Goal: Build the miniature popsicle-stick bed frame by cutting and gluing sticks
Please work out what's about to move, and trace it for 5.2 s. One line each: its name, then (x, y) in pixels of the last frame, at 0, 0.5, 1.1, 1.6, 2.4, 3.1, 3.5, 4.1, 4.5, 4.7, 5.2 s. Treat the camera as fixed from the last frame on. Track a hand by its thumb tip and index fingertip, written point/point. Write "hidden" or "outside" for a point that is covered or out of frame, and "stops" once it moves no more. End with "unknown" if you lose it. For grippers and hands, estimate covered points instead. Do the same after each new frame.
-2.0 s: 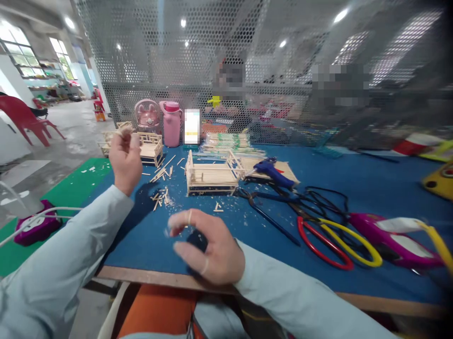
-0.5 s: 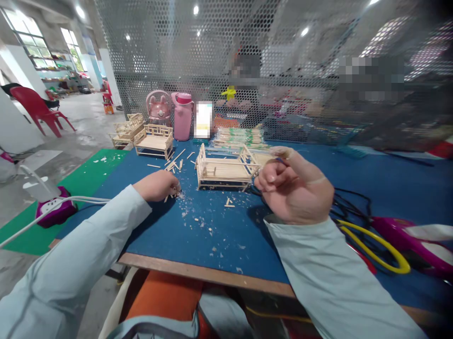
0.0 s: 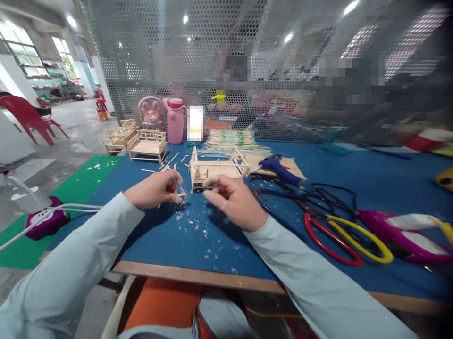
short wooden stick: (181, 195) (195, 195) (213, 196) (211, 190) (210, 174) stops
left hand: (182, 198)/(180, 188) (192, 198)/(199, 195) (222, 205)/(214, 177) (224, 210)/(222, 192) (195, 186)/(190, 173) (199, 190)/(198, 176) (200, 190)/(198, 177) (203, 186)/(200, 184) (200, 165)/(216, 149) (197, 152)/(211, 133) (201, 183)/(204, 190)
right hand: (204, 192)/(204, 188) (227, 221)/(218, 205) (216, 198)/(217, 201) (214, 187)/(216, 187) (210, 176)/(210, 175) stops

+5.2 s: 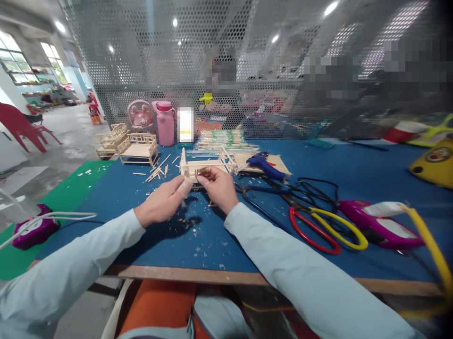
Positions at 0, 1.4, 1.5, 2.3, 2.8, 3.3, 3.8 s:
short wooden stick: (196, 174) (198, 175) (198, 175) (199, 174) (202, 177) (204, 178) (195, 184)
left hand: (188, 183)/(192, 190) (197, 173)/(202, 157) (197, 174)/(203, 157) (197, 172)/(203, 155) (177, 150)/(181, 149) (188, 189)/(179, 194) (196, 186)/(195, 187)
right hand: (197, 177)/(197, 175) (197, 178)/(199, 173) (196, 178)/(198, 172) (199, 179)/(201, 171) (202, 179)/(206, 174) (204, 180)/(211, 175) (194, 188)/(199, 182)

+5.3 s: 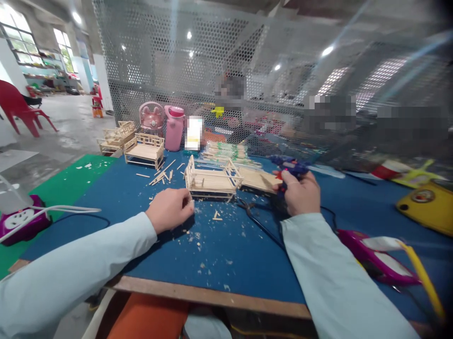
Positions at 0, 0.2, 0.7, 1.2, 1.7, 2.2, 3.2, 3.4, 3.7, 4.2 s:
blue hot glue gun: (290, 170) (284, 170) (241, 185) (237, 186) (244, 184) (293, 171) (241, 182) stops
left hand: (191, 203)/(189, 208) (191, 203)/(188, 208) (193, 204)/(190, 209) (194, 205)/(191, 210) (195, 206)/(192, 210) (199, 201)/(197, 205) (200, 210)/(201, 207) stops
right hand: (283, 169)/(284, 168) (283, 170)/(274, 173) (242, 190)/(240, 194) (239, 191)/(239, 196) (245, 190)/(244, 197) (293, 170)/(284, 174) (243, 188)/(240, 194) stops

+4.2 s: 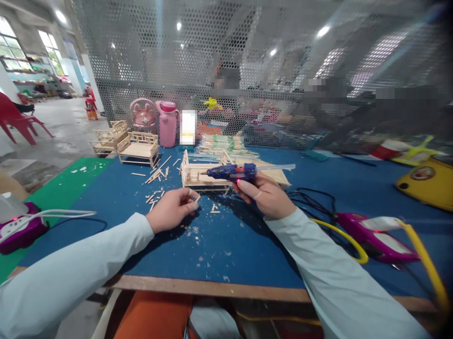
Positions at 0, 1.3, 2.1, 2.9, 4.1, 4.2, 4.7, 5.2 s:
blue hot glue gun: (235, 174) (263, 171) stops
short wooden stick: (197, 199) (201, 193) (199, 176) stops
left hand: (199, 206)/(198, 203) (209, 202)/(195, 198) (180, 189)/(179, 179) (182, 192)/(184, 183) stops
right hand: (235, 181)/(237, 187) (201, 199)/(197, 201) (205, 179)/(204, 183) (201, 178)/(200, 182) (204, 183)/(199, 181) (205, 183)/(198, 180) (206, 184)/(199, 185) (200, 181)/(197, 185)

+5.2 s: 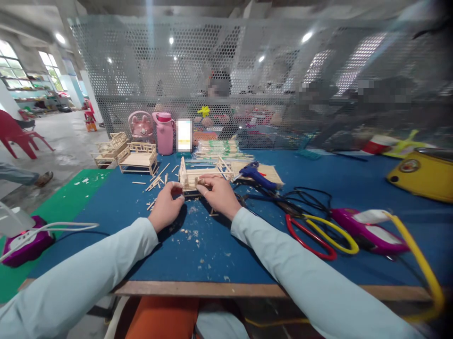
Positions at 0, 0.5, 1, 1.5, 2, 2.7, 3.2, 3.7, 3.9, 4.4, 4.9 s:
short wooden stick: hidden hidden hidden hidden hidden hidden hidden hidden (184, 179) (196, 193) (198, 195)
left hand: (183, 197)/(184, 190) (182, 197)/(184, 190) (180, 196)/(182, 188) (174, 178)/(176, 189) (179, 184)/(177, 190) (155, 187)/(155, 188) (155, 180)/(155, 180) (162, 176)/(162, 182) (186, 177)/(181, 185) (203, 193)/(195, 191) (199, 199)/(197, 182)
right hand: (198, 186)/(196, 190) (199, 188)/(195, 187) (212, 195)/(198, 184) (243, 166)/(252, 174) (234, 170)/(233, 174) (228, 176)/(229, 168) (224, 177)/(225, 169) (222, 179)/(220, 171) (212, 184)/(207, 178) (196, 189)/(194, 190) (197, 194)/(200, 196)

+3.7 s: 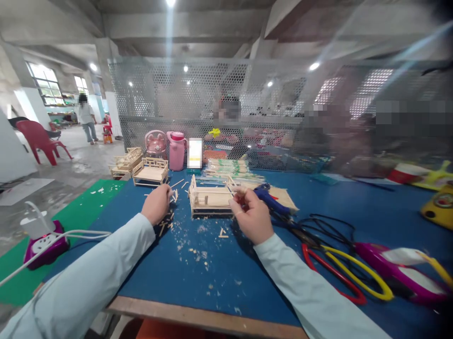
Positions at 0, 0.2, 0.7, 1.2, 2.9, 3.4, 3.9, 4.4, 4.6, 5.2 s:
scissors with red and yellow handles: (326, 259) (326, 259) (326, 259) (326, 259) (313, 285) (236, 245) (233, 246) (234, 247) (233, 247) (231, 244)
short wooden stick: hidden (194, 197) (205, 212) (207, 214) (211, 217) (209, 218) (209, 222) (210, 224) (210, 223) (206, 223)
left hand: (172, 192)/(171, 197) (196, 196)/(191, 203) (213, 213)/(204, 210) (209, 219)/(206, 201) (216, 224)/(214, 223) (210, 226)/(216, 227) (209, 231)/(217, 235) stops
right hand: (231, 200)/(230, 192) (222, 204)/(217, 198) (206, 209)/(203, 209) (207, 213)/(210, 215) (305, 305)/(289, 261) (227, 255)/(228, 234) (222, 255)/(224, 231) (222, 263)/(222, 233) (222, 260)/(222, 234) (218, 256)/(223, 232)

